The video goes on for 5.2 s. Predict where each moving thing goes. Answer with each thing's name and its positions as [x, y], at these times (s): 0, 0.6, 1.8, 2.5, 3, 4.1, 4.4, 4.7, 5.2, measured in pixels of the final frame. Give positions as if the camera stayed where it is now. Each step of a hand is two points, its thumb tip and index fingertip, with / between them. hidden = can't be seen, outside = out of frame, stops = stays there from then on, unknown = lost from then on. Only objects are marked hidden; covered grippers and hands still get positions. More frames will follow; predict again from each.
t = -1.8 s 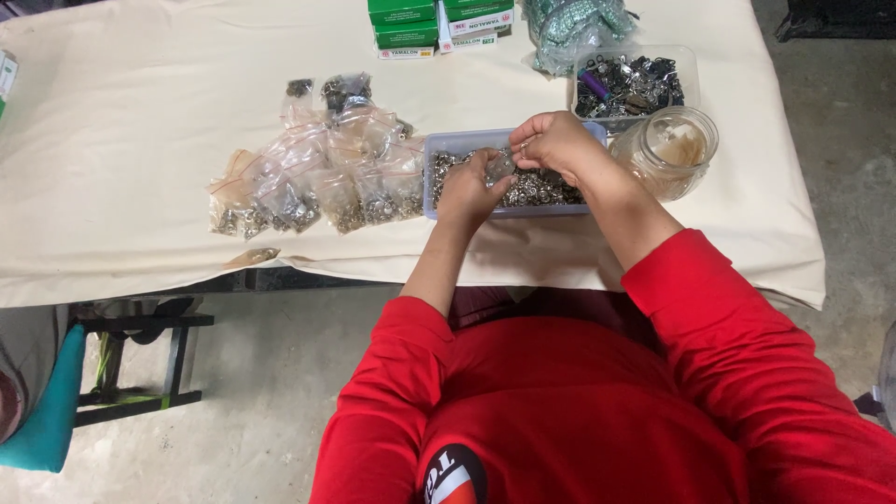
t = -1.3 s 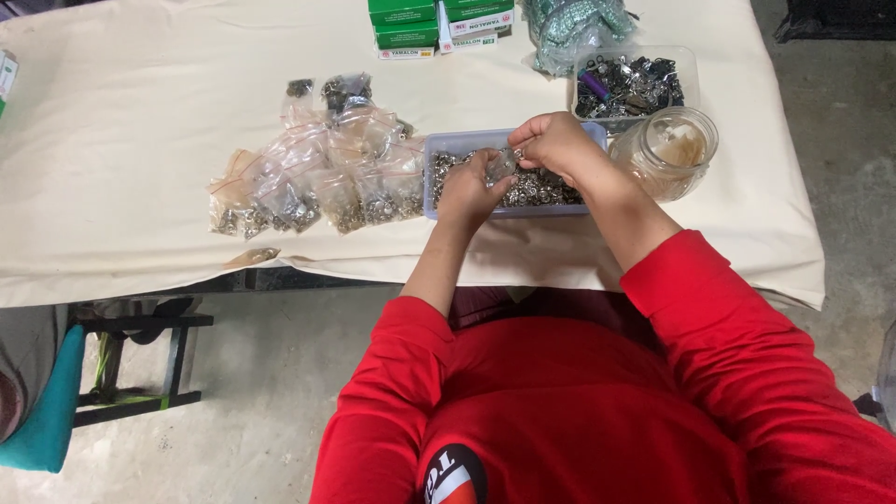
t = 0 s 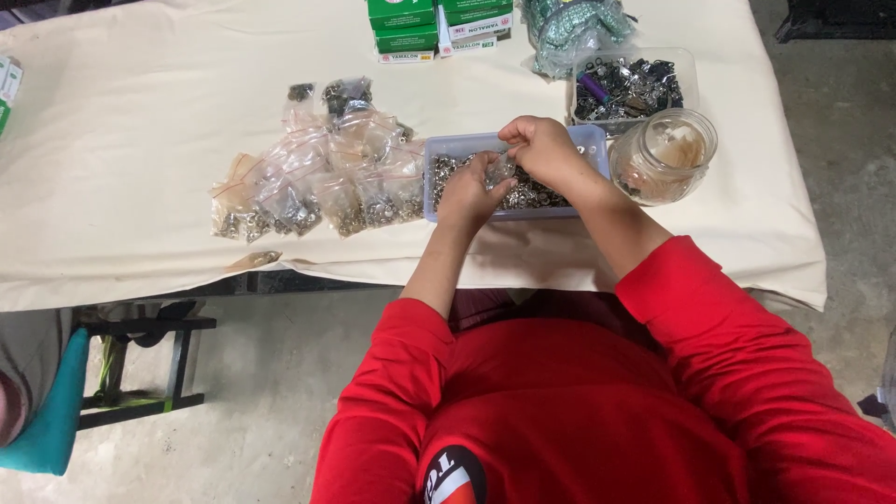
small clear zip bag: [500, 171] [496, 167] [508, 161] [288, 199] [304, 197] [301, 198] [303, 206] stops
small clear zip bag: hidden hidden hidden hidden hidden hidden [643, 130] [524, 227] [518, 252]
left hand: [514, 185]/[496, 161] [511, 180]/[496, 154] [509, 168]/[515, 152] [298, 199]/[301, 192] [312, 216]/[274, 197] [323, 209]/[275, 189] [455, 204]/[451, 177] [506, 207]/[539, 219] [504, 225]/[513, 222]
right hand: [519, 155]/[501, 136] [535, 160]/[506, 142] [524, 151]/[523, 143] [569, 204]/[564, 187] [605, 211]/[599, 197] [669, 131]/[658, 147] [657, 145]/[656, 147] [539, 265]/[536, 253] [534, 286]/[533, 272]

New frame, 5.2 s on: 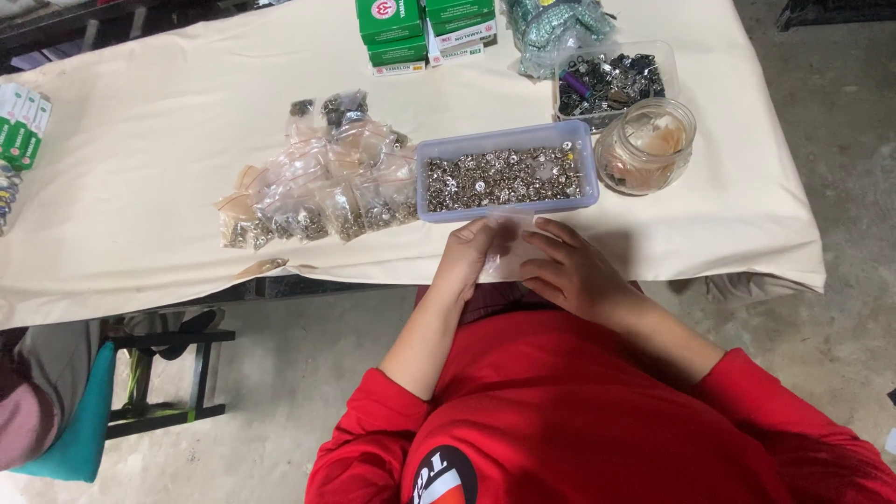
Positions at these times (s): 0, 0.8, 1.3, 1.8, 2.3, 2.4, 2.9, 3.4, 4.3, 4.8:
small clear zip bag: [510, 249] [519, 256] [520, 282] [511, 308] [485, 285] [482, 286] [425, 181] [463, 158] [485, 169] [486, 169]
left hand: [496, 224]/[505, 221] [519, 240]/[520, 234] [531, 258]/[542, 276] [532, 309]/[539, 293] [500, 284]/[508, 270] [497, 287]/[496, 278] [425, 170]/[421, 150] [483, 160]/[458, 133] [495, 183]/[479, 150] [497, 187]/[481, 153]
right hand: [525, 280]/[524, 267] [530, 245]/[525, 236] [527, 276]/[526, 289] [532, 302]/[516, 307] [452, 193]/[445, 198] [429, 196]/[432, 209] [489, 183]/[491, 187] [504, 197]/[504, 177] [521, 165]/[517, 151] [502, 153]/[498, 140]

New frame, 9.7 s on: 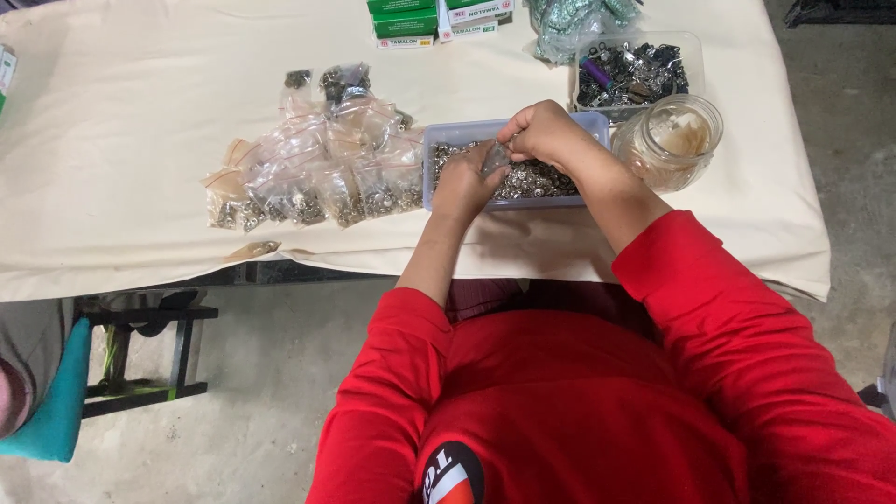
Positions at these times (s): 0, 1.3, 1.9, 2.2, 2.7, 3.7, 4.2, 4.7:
small clear zip bag: [494, 158] [494, 158] [494, 157] [496, 158] [496, 158] [484, 146] [416, 162] [287, 199]
left hand: [507, 172]/[495, 143] [506, 172]/[494, 142] [505, 173]/[494, 144] [507, 172]/[495, 145] [504, 169]/[497, 139] [488, 156]/[484, 121] [436, 173]/[436, 159] [295, 223]/[308, 209]
right hand: [511, 145]/[500, 136] [510, 145]/[499, 136] [513, 150]/[499, 137] [509, 145]/[494, 139] [497, 93]/[486, 105] [493, 143]/[497, 147] [506, 173]/[493, 126] [619, 213]/[615, 177]

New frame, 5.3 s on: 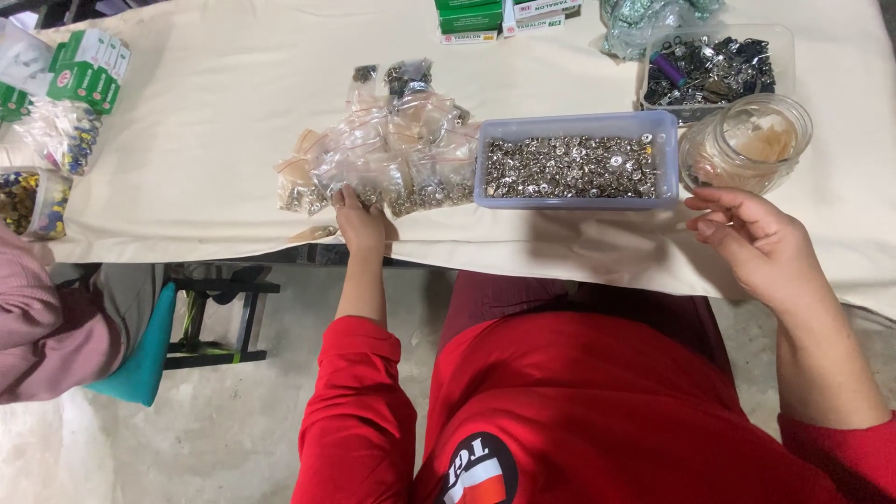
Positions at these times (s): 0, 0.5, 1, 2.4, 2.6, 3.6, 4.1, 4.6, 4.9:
small clear zip bag: hidden hidden hidden [648, 154] [585, 203] [578, 207] [577, 251] [555, 298] [544, 307]
left hand: [368, 211]/[345, 185] [369, 210]/[336, 187] [365, 208]/[345, 186] [545, 175]/[529, 120] [603, 209]/[616, 190] [580, 204]/[579, 193] [579, 230]/[593, 233] [578, 292]/[584, 277] [564, 310]/[579, 282]
right hand: [702, 228]/[696, 195] [850, 138]/[844, 132] [761, 114]/[763, 107] [679, 120]/[659, 121] [598, 188]/[583, 177] [600, 204]/[588, 186] [596, 247]/[583, 246] [579, 289]/[606, 318] [574, 286]/[578, 315]

